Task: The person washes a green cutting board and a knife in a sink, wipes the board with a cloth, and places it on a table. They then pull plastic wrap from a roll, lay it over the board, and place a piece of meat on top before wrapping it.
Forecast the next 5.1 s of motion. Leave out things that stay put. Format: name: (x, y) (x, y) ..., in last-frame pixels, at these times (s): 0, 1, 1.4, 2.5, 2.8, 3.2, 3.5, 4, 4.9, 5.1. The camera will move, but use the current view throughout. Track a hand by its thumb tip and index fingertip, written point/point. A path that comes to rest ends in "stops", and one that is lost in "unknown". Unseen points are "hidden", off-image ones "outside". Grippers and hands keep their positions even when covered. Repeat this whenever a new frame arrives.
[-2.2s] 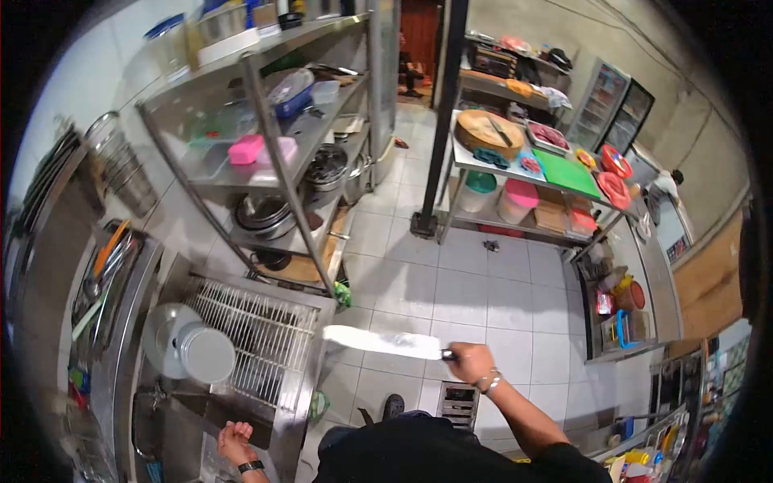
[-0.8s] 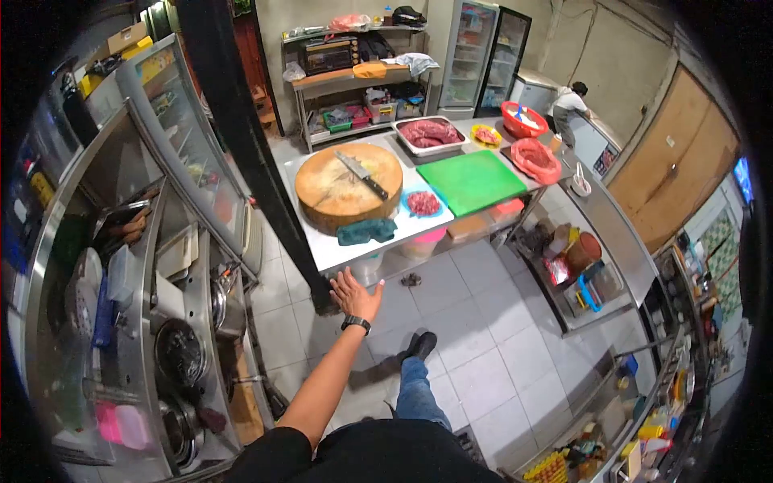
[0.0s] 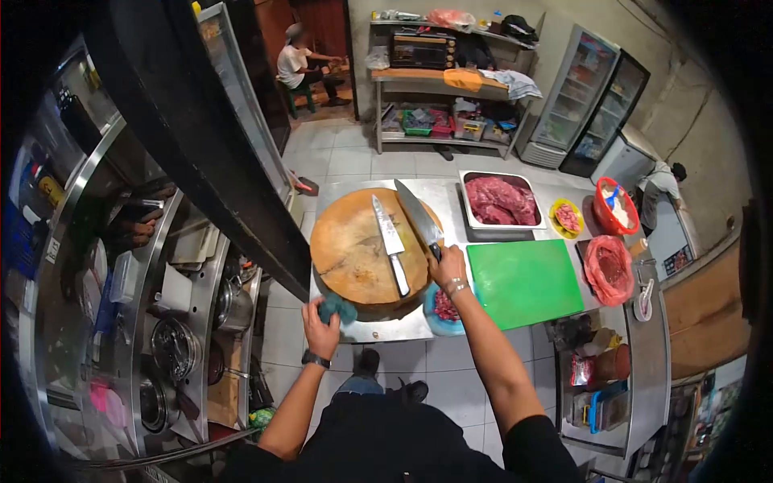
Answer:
dark teal cloth: (337, 310) (336, 312) (375, 331) (547, 294) (531, 272) (563, 263) (545, 260) (496, 266) stops
blue plate of chopped meat: (444, 309) (444, 309) (444, 309) (444, 309) (444, 309) (444, 309) (444, 309) (444, 309) (390, 343) (348, 295)
left hand: (333, 313)/(322, 300) (335, 303)/(332, 293) (368, 331)/(375, 322) (486, 346)/(499, 330) (522, 316)/(525, 293) (511, 319)/(506, 293) (514, 318)/(508, 294) (502, 310)/(491, 306) (396, 368)/(379, 367) (356, 318)/(343, 318)
right hand: (430, 256)/(441, 253) (485, 412)/(494, 411) (473, 377)/(481, 372) (547, 305)/(558, 302) (527, 279)/(537, 262) (565, 254)/(564, 241) (539, 249)/(537, 236) (487, 261)/(482, 248) stops

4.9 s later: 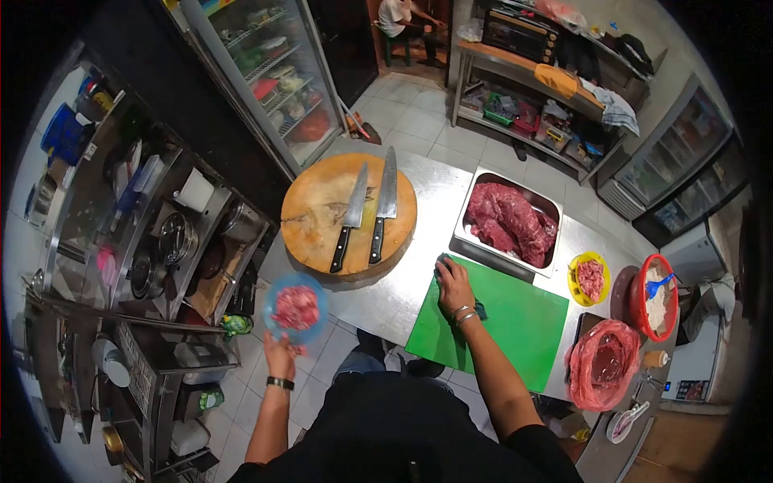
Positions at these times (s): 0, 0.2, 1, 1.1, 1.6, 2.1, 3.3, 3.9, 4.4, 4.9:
dark teal cloth: (459, 287) (458, 287) (466, 294) (457, 306) (535, 350) (542, 362) (461, 334) (528, 380) (547, 307) (549, 282)
blue plate of chopped meat: (296, 308) (278, 249) (298, 226) stops
green cutting board: (492, 320) (492, 320) (492, 325) (492, 325) (493, 324) (487, 319) (482, 309) (488, 328) (476, 321) (491, 324)
left hand: (286, 332)/(278, 323) (273, 272)/(267, 267) (419, 353)/(420, 364) (416, 349)/(421, 362) (414, 348)/(416, 359) (408, 337)/(412, 349) (399, 343)/(400, 347) (400, 343)/(391, 334) (405, 358)/(409, 332) (403, 357)/(410, 331)
right hand: (442, 279)/(440, 264) (442, 280)/(440, 264) (445, 284)/(442, 266) (438, 297)/(431, 283) (532, 369)/(537, 352) (538, 376)/(546, 362) (445, 328)/(441, 312) (548, 366)/(549, 358) (558, 293)/(562, 288) (551, 270)/(556, 253)

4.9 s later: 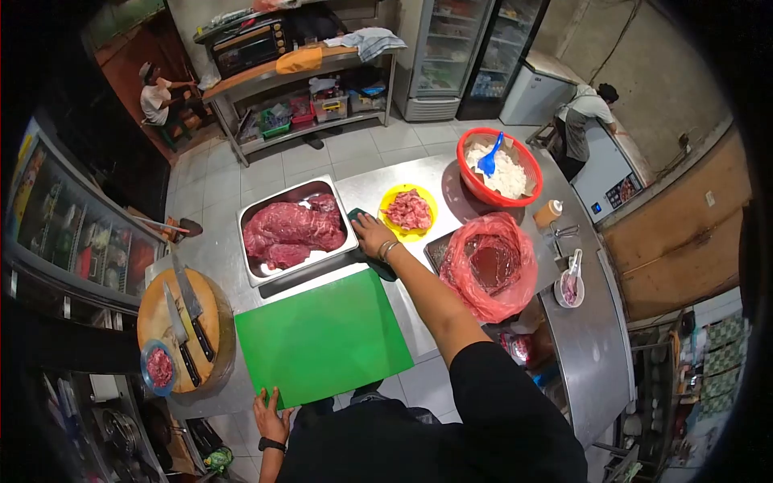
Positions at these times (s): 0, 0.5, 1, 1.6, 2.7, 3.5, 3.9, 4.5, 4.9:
dark teal cloth: (372, 248) (419, 299) (426, 294) (454, 423) (445, 312) stops
left hand: (291, 410)/(275, 389) (290, 412)/(275, 391) (295, 401)/(283, 379) (296, 399)/(285, 378) (285, 445)/(289, 448) (283, 461)/(283, 458) (290, 465)/(295, 465) (293, 462)/(293, 463) outside
right hand: (359, 240)/(353, 222) (425, 303)/(427, 285) (420, 317)/(432, 290) (466, 404)/(470, 405) (429, 455)/(438, 462) outside (387, 461)/(391, 462) (383, 462)/(393, 461) outside

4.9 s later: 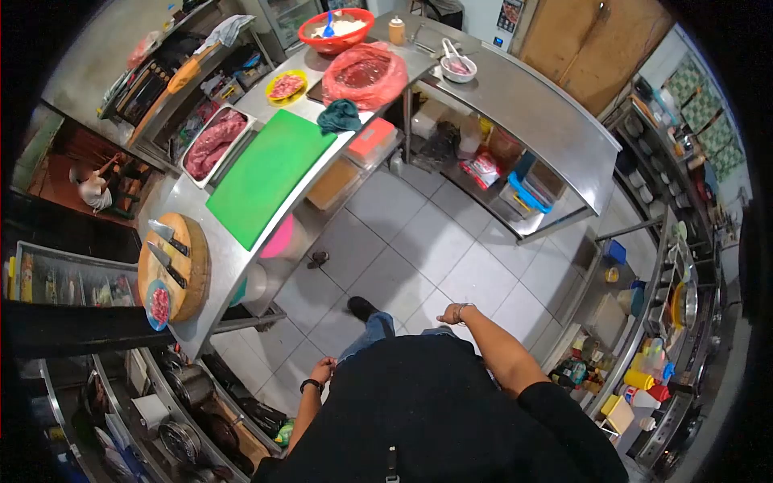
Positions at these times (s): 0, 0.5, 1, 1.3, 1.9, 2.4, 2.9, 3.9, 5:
left hand: (337, 362)/(337, 362) (383, 391)/(384, 392) (397, 390)/(395, 392) (390, 390)/(387, 391) (375, 395)/(370, 390) (376, 396)/(371, 393) (315, 367)/(312, 367) (248, 259)/(236, 233) (251, 259)/(244, 238)
right hand: (435, 318)/(448, 319) (519, 370)/(526, 370) (502, 358)/(505, 359) (504, 366)/(508, 368) (508, 372)/(511, 375) (505, 357)/(510, 362) (465, 323)/(477, 326) (300, 208)/(305, 204) (314, 211)/(320, 207)

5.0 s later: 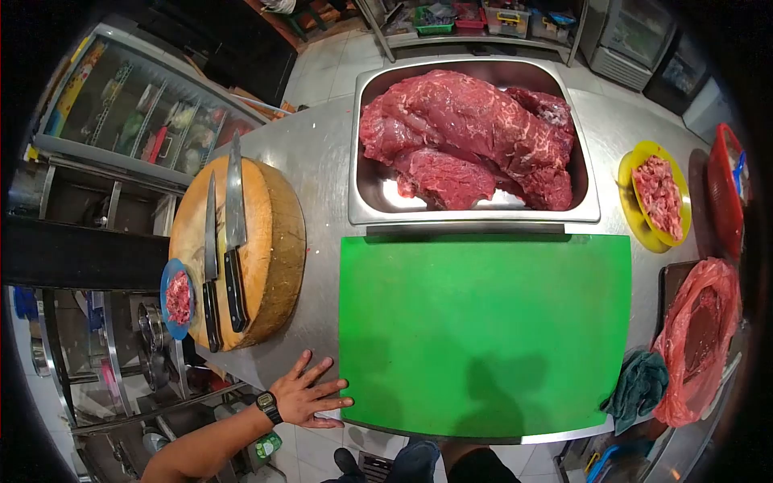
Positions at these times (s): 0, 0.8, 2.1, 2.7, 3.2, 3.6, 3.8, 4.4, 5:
roll of plastic wrap: hidden (524, 444) (456, 350) (463, 365) (466, 354) (464, 348) (457, 355) (400, 364) (452, 358)
yellow plate of chopped meat: (656, 196) (656, 196) (656, 196) (656, 196) (657, 190) (658, 165) (629, 75) (294, 133) (295, 134)
left hand: (339, 427)/(354, 400) (335, 437)/(350, 403) (284, 323)/(297, 311) (299, 362)/(293, 329) (301, 357)/(291, 326) (303, 352)/(293, 321) (301, 354)/(291, 321) (308, 356)/(298, 327) (297, 354)/(292, 327)
right hand: (480, 355)/(492, 351) (512, 459)/(527, 446) (647, 350)/(622, 347) (646, 342)/(649, 326) (651, 222)/(642, 219) (645, 208)/(657, 222) (661, 142)/(655, 141) (314, 168)/(333, 156) (565, 126)/(557, 131)

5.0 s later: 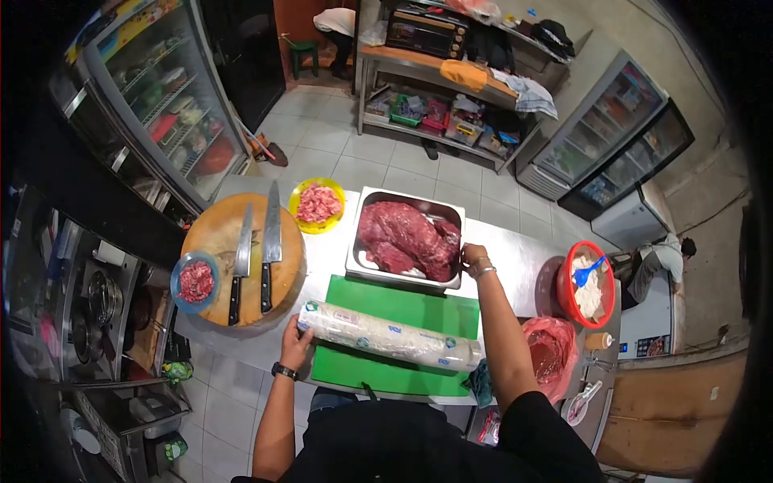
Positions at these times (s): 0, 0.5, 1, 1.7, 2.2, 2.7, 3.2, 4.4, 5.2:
roll of plastic wrap: (390, 336) (392, 337) (393, 337) (407, 290) (408, 273) (411, 274) (401, 276) stops
steel tray of raw beef: (408, 239) (447, 244) (511, 265) (518, 267) stops
left hand: (312, 328)/(308, 315) (313, 325)/(308, 309) (314, 326)/(310, 309) (328, 281)/(324, 267) (338, 268)/(322, 249) (435, 281)/(436, 270) (426, 287)/(430, 273) (359, 276)/(362, 270) (337, 274)/(338, 271)
right hand: (459, 245)/(455, 246) (494, 257)/(491, 255) (534, 302)/(534, 298) (482, 302)/(490, 288) (483, 284)/(488, 271) (481, 286)/(489, 272) (466, 284)/(461, 276) (468, 274)/(469, 270) (467, 273)/(467, 271)

